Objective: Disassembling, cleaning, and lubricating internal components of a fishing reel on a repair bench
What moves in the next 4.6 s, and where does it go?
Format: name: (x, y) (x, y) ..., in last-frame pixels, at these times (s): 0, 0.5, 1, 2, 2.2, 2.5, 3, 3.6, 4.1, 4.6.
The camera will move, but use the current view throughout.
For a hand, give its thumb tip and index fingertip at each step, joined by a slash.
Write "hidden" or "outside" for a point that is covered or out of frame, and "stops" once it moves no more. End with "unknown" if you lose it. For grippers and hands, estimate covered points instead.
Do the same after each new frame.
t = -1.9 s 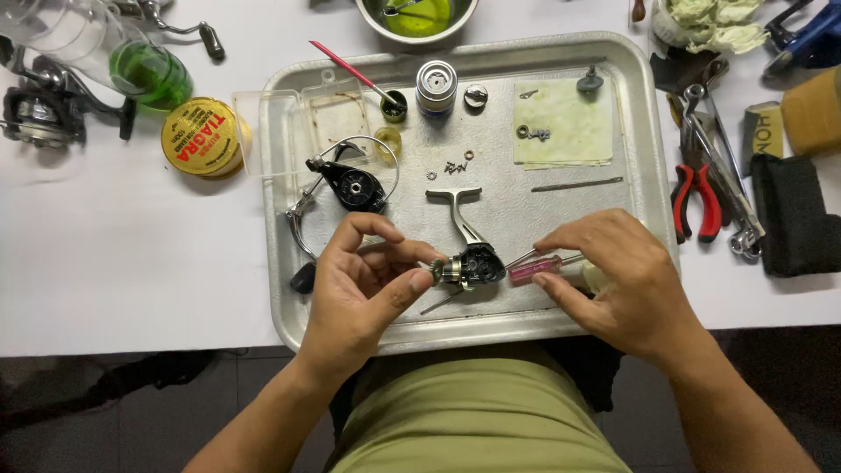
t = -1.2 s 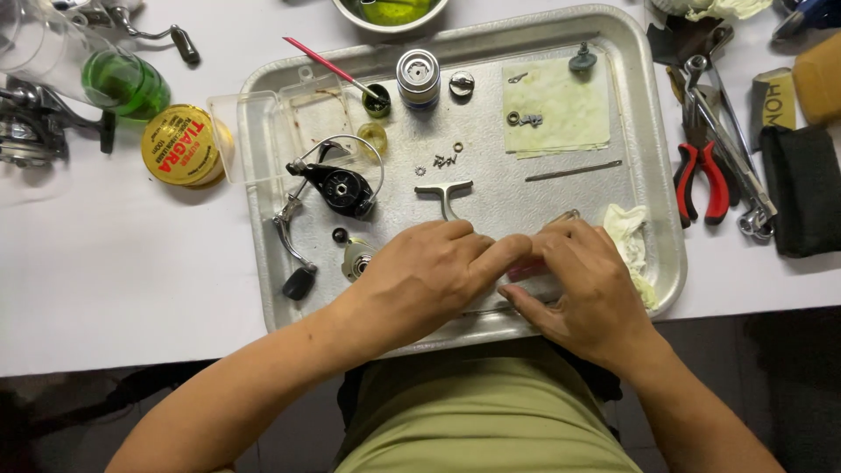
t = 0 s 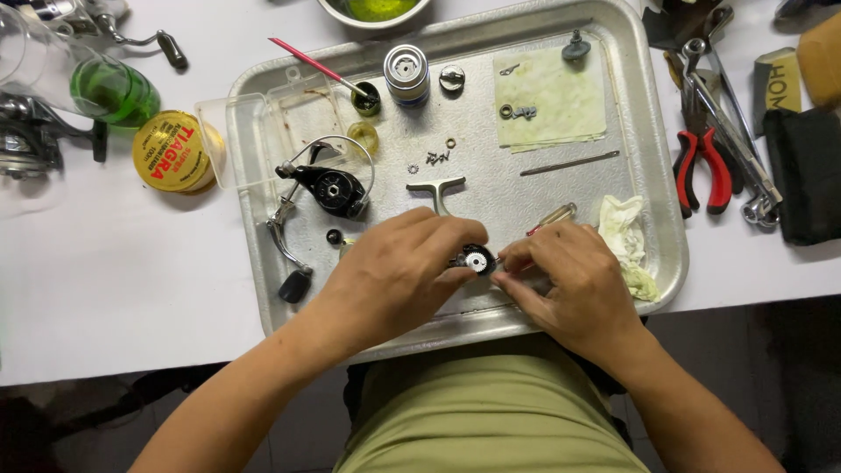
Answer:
crumpled pale tissue: (624, 239) (624, 239) (624, 239) (611, 242) (609, 233) (474, 305) (447, 325) (361, 324) (364, 342) hidden
left hand: (481, 270)/(476, 242) (465, 287)/(458, 251) (465, 289)/(459, 248) (439, 266)/(430, 240) (466, 265)/(468, 220) (462, 281)/(481, 261) (413, 312)/(435, 310) (344, 292)/(360, 296) (390, 297)/(388, 299) (392, 295)/(394, 285)
right hand: (495, 271)/(509, 263) (483, 276)/(475, 261) (475, 274)/(474, 261) (608, 271)/(615, 254) (624, 261)/(634, 240) (482, 305)/(461, 288) (442, 327)/(455, 316) (554, 106)/(551, 95) (527, 61)/(531, 63) (504, 66)/(520, 55)

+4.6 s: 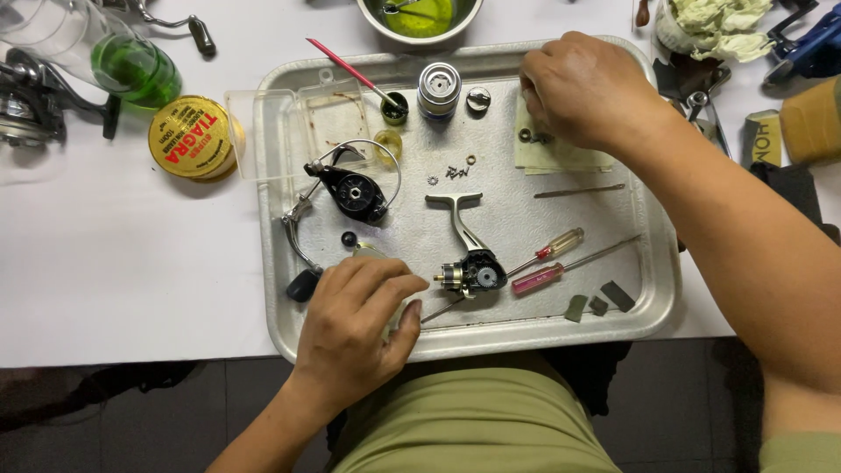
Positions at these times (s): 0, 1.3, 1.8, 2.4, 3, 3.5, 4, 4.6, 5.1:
spinning reel body with silver foot: (478, 263) (481, 267) (489, 272) (488, 273) (489, 273) (490, 274) (492, 275) (490, 270) (453, 190)
small round grey gear: (486, 277) (486, 280) (500, 286) (503, 290) hidden hidden hidden hidden (469, 208)
left hand: (417, 297)/(420, 287) (483, 299)/(458, 266) (500, 310)/(469, 270) (496, 303)/(500, 257) (497, 287)/(492, 284) (498, 286)/(502, 274) (498, 290)/(493, 293) (495, 281)/(500, 269) (455, 193)/(457, 179)
right hand: (529, 92)/(544, 83) (537, 270)/(554, 260) (538, 277)/(558, 260) (529, 284)/(569, 261) (520, 290)/(568, 279) (528, 289)/(569, 280) (518, 292)/(554, 277) (512, 280)/(548, 270) (553, 165)/(569, 145)

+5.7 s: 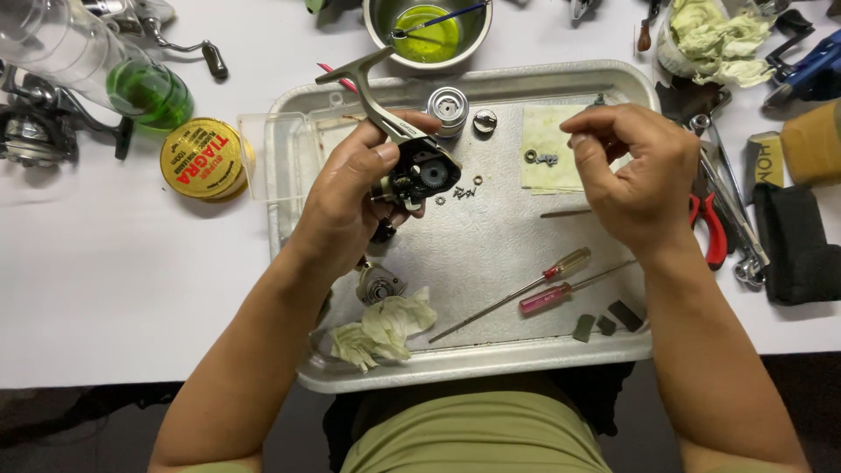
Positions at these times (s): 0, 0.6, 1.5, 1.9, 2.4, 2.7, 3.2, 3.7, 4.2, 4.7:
spinning reel body with silver foot: (417, 160) (423, 165) (409, 164) (414, 168) (411, 167) (412, 168) (411, 168) (412, 169) (413, 169) (423, 177)
left hand: (397, 152)/(434, 128) (394, 167)/(437, 133) (383, 160)/(427, 121) (389, 163)/(431, 127) (386, 162)/(428, 127) (387, 162)/(426, 128) (386, 161)/(426, 127) (387, 163)/(426, 129) (389, 165)/(427, 130) (397, 173)/(437, 134)
right hand: (582, 130)/(566, 128) (513, 181)/(505, 172) (482, 199)/(469, 177) (478, 195)/(454, 165) (469, 194)/(454, 171) (470, 192)/(463, 169) (468, 187)/(465, 166) (456, 184)/(468, 177) (460, 190)/(464, 176) (513, 156)/(520, 161)

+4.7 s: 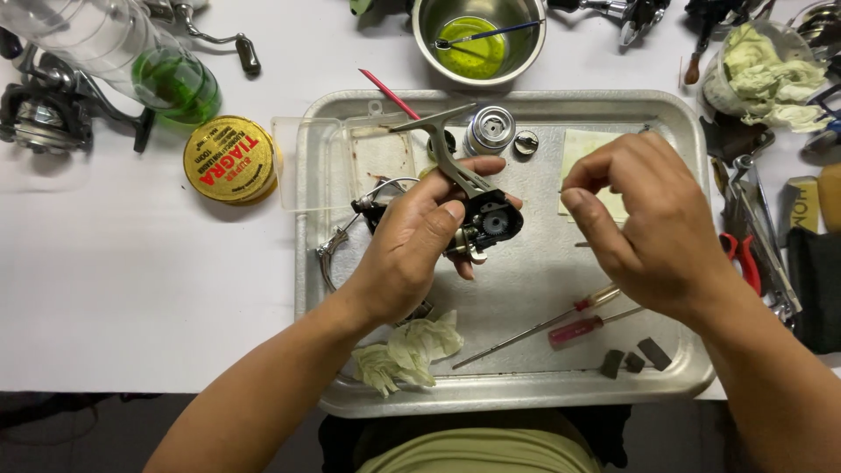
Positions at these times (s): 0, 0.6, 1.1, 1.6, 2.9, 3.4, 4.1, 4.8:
spinning reel body with silver foot: (485, 210) (502, 238) (497, 246) (504, 246) (512, 249) stops
small round grey gear: (495, 223) (514, 242) hidden hidden (522, 262) (524, 264) stops
left hand: (463, 207)/(499, 164) (496, 279)/(526, 194) (501, 290)/(531, 196) (503, 292)/(542, 198) (507, 293)/(541, 208) (504, 294)/(541, 206) (508, 297)/(547, 215) (509, 293)/(540, 212)
right hand: (573, 192)/(578, 197) (527, 241)/(544, 235) (527, 239)/(540, 236) (532, 240)/(554, 230) (537, 243)/(540, 242) (530, 245)/(540, 247) (543, 253)/(548, 242) (538, 254)/(544, 250)

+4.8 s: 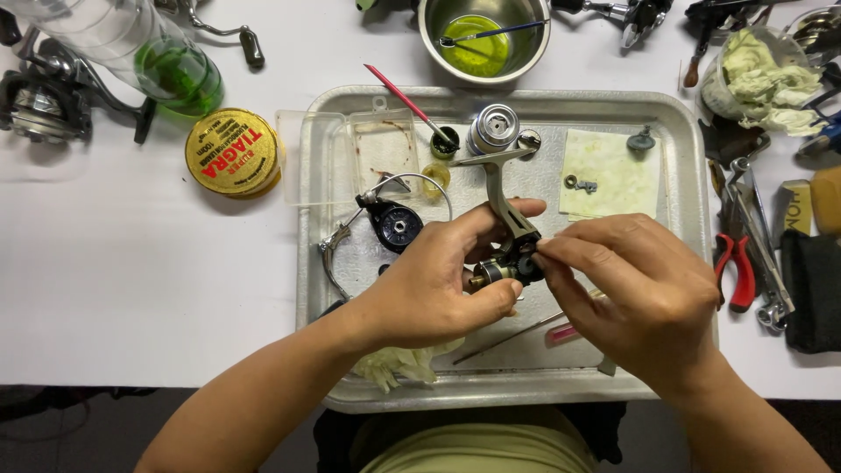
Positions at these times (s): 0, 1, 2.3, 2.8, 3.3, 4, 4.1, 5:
spinning reel body with silver foot: (519, 244) (519, 250) (523, 258) (524, 264) (522, 265) (522, 267) (522, 267) (554, 352)
pink-handled screwdriver: (565, 332) (565, 332) (792, 354) (695, 362) (680, 380) (666, 382) (661, 385) (749, 323)
tiny silver screw: hidden hidden (591, 293) (554, 280) (544, 266) (542, 275) (536, 270) (513, 278)
left hand: (512, 288)/(544, 208) (517, 267)/(529, 242) (522, 265)/(545, 254) (527, 273)/(547, 259) (523, 276)/(543, 259) (522, 276)/(546, 254) (520, 276)/(546, 254) (567, 303)/(589, 278)
right hand: (542, 249)/(548, 246) (661, 259)/(653, 250) (827, 397)/outside (687, 384)/(769, 385) (668, 411)/(719, 405) (647, 418)/(693, 408) (651, 414)/(676, 380) (728, 334)/(804, 335)

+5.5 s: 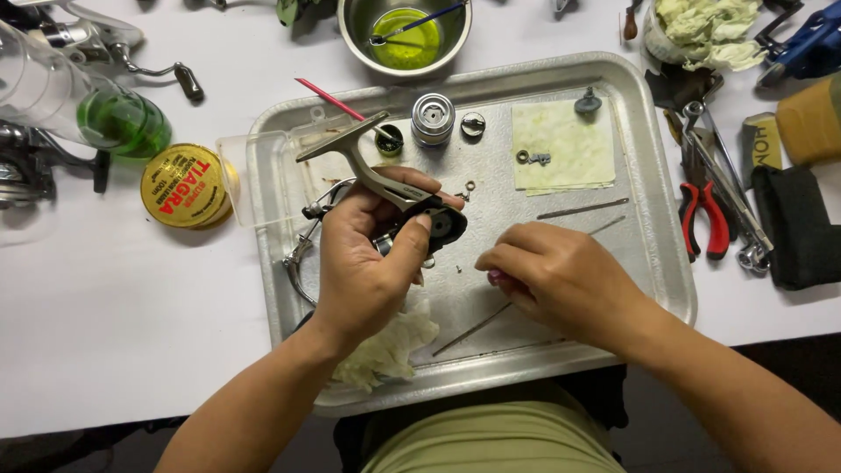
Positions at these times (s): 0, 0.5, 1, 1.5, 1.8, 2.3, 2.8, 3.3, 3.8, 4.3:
spinning reel body with silver foot: (424, 215) (423, 221) (441, 232) (442, 235) (445, 236) (450, 243) (453, 240) (456, 245) (452, 237) (454, 237)
pink-handled screwdriver: (526, 265) (539, 236) (530, 262) (504, 267) (498, 274) (538, 259) (541, 232) (587, 210) (671, 256) (591, 305)
tiny silver screw: (459, 269) (466, 263) (477, 255) (456, 249) hidden hidden hidden hidden hidden hidden
left hand: (425, 215)/(432, 190) (424, 226)/(435, 199) (446, 244)/(461, 214) (448, 256)/(462, 225) (446, 261)/(465, 226) (455, 270)/(479, 231) (461, 268)/(478, 234) (461, 259)/(480, 235) (456, 249)/(474, 224) (456, 248)/(474, 222)
right hand: (500, 270)/(485, 266) (462, 265)/(470, 272) (479, 255)/(484, 251) (476, 242)/(465, 242) (478, 246)/(466, 243) (476, 248)/(483, 243) (479, 260)/(490, 243) (548, 220)/(537, 210) (699, 255)/(691, 237) (610, 312)/(604, 306)

